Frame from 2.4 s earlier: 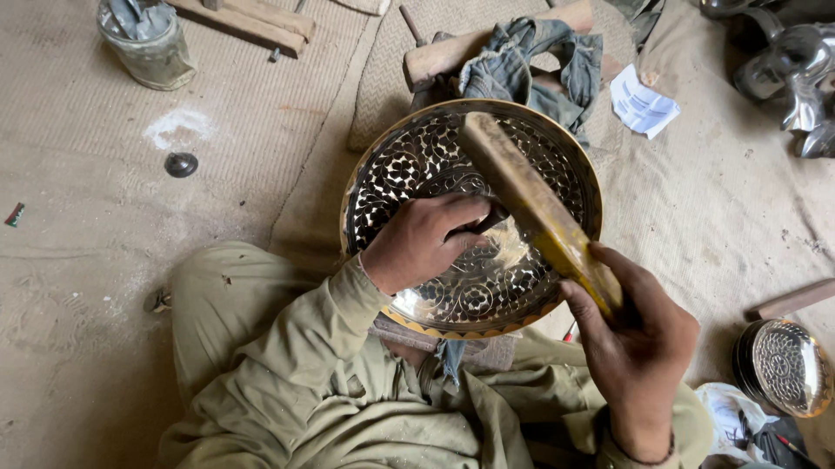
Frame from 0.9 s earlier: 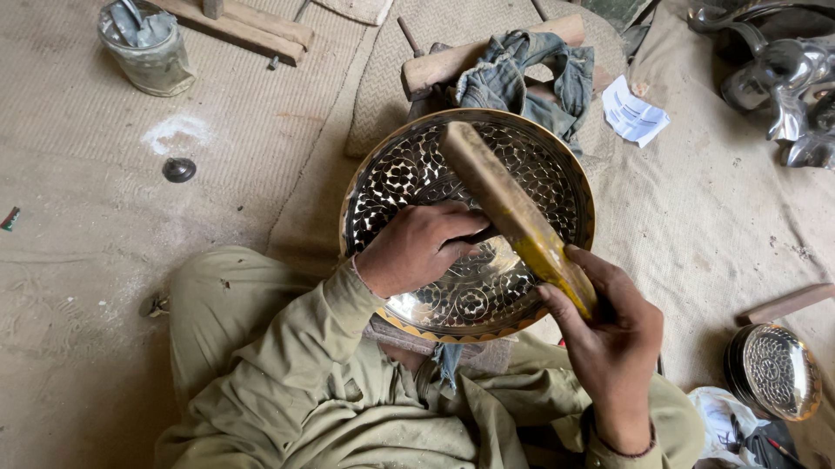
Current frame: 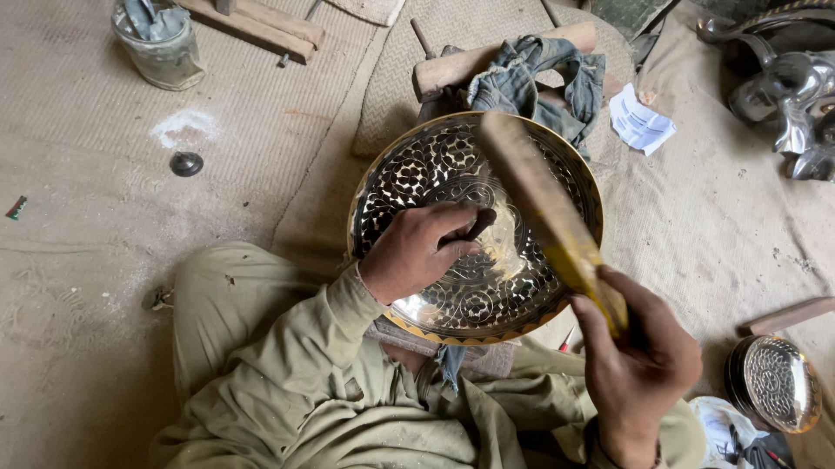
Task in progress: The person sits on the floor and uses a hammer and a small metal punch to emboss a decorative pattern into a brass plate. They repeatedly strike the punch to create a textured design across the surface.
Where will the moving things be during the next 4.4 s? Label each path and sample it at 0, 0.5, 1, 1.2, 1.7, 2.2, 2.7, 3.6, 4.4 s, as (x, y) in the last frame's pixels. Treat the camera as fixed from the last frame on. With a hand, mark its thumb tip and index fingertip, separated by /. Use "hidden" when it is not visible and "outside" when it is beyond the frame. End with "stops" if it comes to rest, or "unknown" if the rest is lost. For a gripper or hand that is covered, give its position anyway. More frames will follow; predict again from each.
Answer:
wooden mallet stick with yellow handle: (552, 219) (544, 223) (542, 218) (536, 220) (524, 229) (525, 219) (545, 214) (575, 202) (519, 230)
right hand: (577, 293)/(602, 267) (571, 293)/(596, 269) (565, 297)/(592, 271) (563, 298)/(588, 272) (557, 301)/(581, 273) (556, 297)/(579, 271) (569, 295)/(600, 269) (578, 296)/(606, 273) (547, 300)/(571, 275)

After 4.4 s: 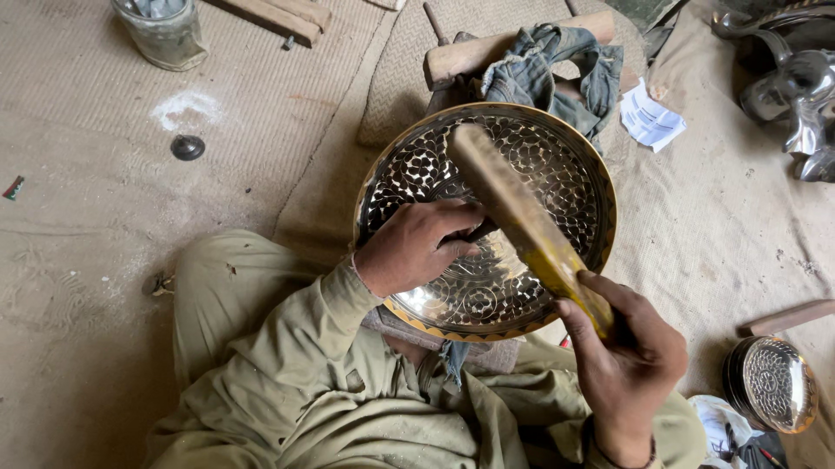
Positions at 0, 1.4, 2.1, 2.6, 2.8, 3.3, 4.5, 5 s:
wooden mallet stick with yellow handle: (532, 228) (551, 221) (528, 236) (547, 224) (541, 225) (521, 237) (607, 220) (590, 236)
small dark metal punch: (480, 231) (480, 233) (477, 236) (479, 233) (479, 236) (474, 238) (529, 227) (529, 229)
left hand: (485, 253)/(496, 216) (473, 259)/(484, 218) (477, 258)/(487, 229) (471, 257)/(485, 223) (472, 255)/(491, 222) (471, 257)/(481, 231) (533, 253)/(545, 214) (536, 249)/(548, 212)
right hand: (558, 300)/(584, 275) (569, 307)/(594, 283) (554, 310)/(581, 284) (564, 309)/(589, 285) (562, 307)/(586, 286) (551, 310)/(575, 287) (630, 307)/(667, 283) (622, 312)/(651, 294)

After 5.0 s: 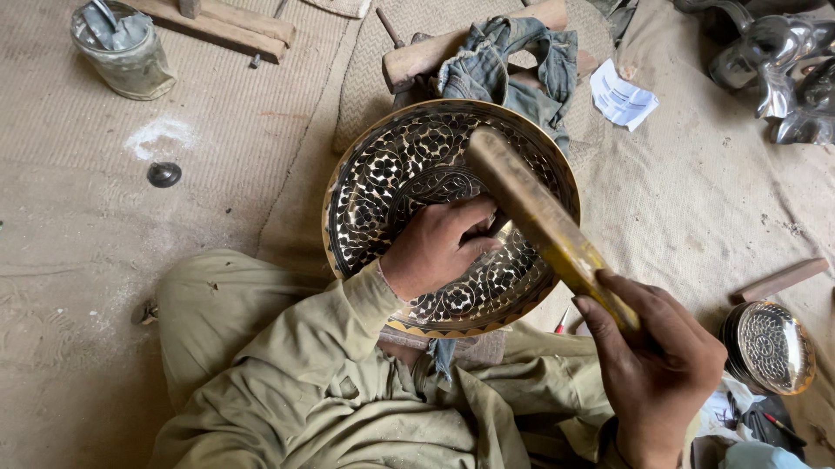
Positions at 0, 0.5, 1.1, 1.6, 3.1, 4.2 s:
wooden mallet stick with yellow handle: (551, 225) (558, 224) (555, 230) (566, 222) (559, 220) (599, 199)

